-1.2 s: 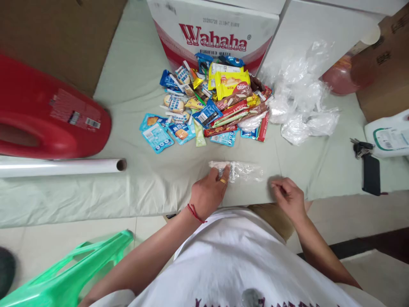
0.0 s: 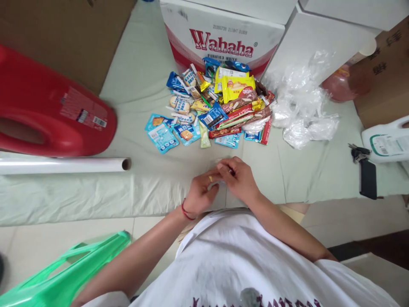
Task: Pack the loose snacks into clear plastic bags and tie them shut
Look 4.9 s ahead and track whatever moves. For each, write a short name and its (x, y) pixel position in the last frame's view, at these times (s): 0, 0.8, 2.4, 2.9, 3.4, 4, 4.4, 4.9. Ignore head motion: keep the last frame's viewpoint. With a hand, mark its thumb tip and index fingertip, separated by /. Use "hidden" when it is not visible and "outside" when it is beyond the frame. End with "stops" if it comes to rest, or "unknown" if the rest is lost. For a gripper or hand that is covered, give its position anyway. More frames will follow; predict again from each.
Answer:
plastic-wrapped pale snack bundle: (221, 169) (227, 168) (363, 73) (336, 81) (336, 81) hidden hidden hidden
clear plastic bag: hidden hidden hidden hidden (310, 116) (320, 118) (256, 147) (249, 157)
left hand: (219, 184)/(231, 178) (232, 186)/(234, 166) unknown
right hand: (219, 165)/(217, 166) (248, 196)/(242, 196) (386, 62)/(369, 81) (371, 77)/(365, 79) (313, 111)/(313, 114) (307, 114)/(307, 116) (272, 143)/(274, 145) (277, 154)/(274, 153)

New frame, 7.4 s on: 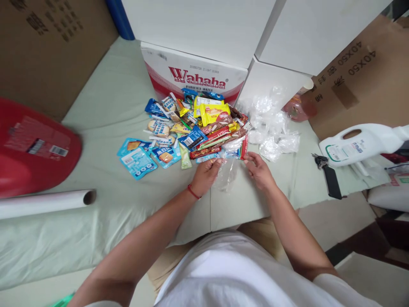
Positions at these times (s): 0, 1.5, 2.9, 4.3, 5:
clear plastic bag: (228, 171) (221, 184) (223, 190) (227, 197) (231, 197)
left hand: (223, 158)/(226, 165) (243, 195)/(237, 201) (235, 197)/(223, 182) (193, 217)/(201, 211) (207, 200)/(208, 185)
right hand: (245, 162)/(247, 157) (242, 223)/(235, 224) (240, 202)/(242, 193) (256, 186)/(255, 192) (237, 168)/(237, 165)

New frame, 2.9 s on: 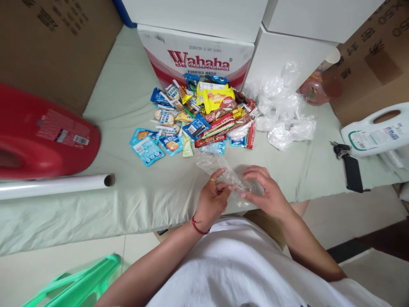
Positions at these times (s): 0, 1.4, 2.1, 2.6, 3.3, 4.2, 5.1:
clear plastic bag: (224, 177) (230, 185) (234, 185) (238, 185) (228, 186) (228, 185) (223, 191)
pair of red snack sticks: (219, 127) (219, 127) (219, 127) (219, 127) (219, 127) (224, 130) (222, 183)
left hand: (235, 185)/(225, 170) (193, 201)/(201, 197) (210, 187)/(211, 173) (217, 182)/(220, 174) (216, 171)/(222, 162) (216, 170)/(221, 162) (208, 167)/(219, 158)
right hand: (241, 190)/(243, 181) (259, 175)/(259, 181) (240, 156)/(241, 154) (251, 140)/(249, 139) (218, 125)/(216, 122) (229, 132)/(226, 124) (229, 185)/(226, 176)

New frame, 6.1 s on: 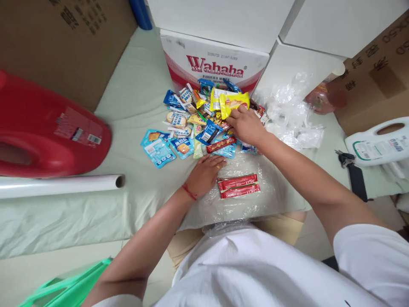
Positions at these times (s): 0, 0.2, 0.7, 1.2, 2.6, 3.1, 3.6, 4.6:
brown chocolate wafer stick: (224, 125) (224, 124) (230, 190) (239, 190) stops
left hand: (216, 173)/(228, 164) (214, 173)/(228, 164) (214, 171)/(227, 164) (218, 159)/(213, 143) (214, 202)/(221, 207) (221, 204)/(232, 199) (222, 205)/(230, 200) (205, 184)/(201, 175)
right hand: (230, 126)/(229, 125) (229, 121)/(229, 121) (234, 194)/(231, 187) (248, 157)/(245, 149) (268, 192)/(262, 192) (262, 217)/(255, 215) (258, 185)/(253, 185) (260, 182)/(253, 175)

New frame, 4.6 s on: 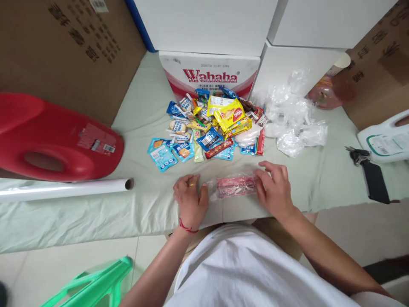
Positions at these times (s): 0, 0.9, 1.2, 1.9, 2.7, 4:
clear plastic bag: (234, 187) (244, 181) (242, 183) (231, 179) (234, 182) (249, 177)
pair of red snack sticks: (236, 186) (231, 179) (237, 181) (230, 178) (232, 180) (252, 177)
brown chocolate wafer stick: (236, 191) (242, 188) (243, 187) hidden hidden (241, 175)
left hand: (203, 184)/(201, 175) (232, 185)/(236, 176) (238, 192)/(236, 173) (238, 194)/(241, 177) (243, 198)/(242, 185) (247, 176)/(242, 177)
right hand: (256, 180)/(249, 174) (242, 185)/(231, 176) (259, 181)/(261, 177) (242, 181)/(241, 185) (247, 193)/(239, 178) (251, 171)/(248, 166)

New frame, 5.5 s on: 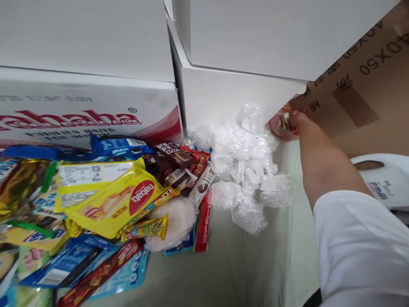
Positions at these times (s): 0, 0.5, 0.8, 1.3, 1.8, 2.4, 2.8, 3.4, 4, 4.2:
clear plastic bag: (224, 194) (224, 194) (230, 190) (229, 213) (204, 232) (198, 275) (190, 268) (200, 287) (192, 290) outside

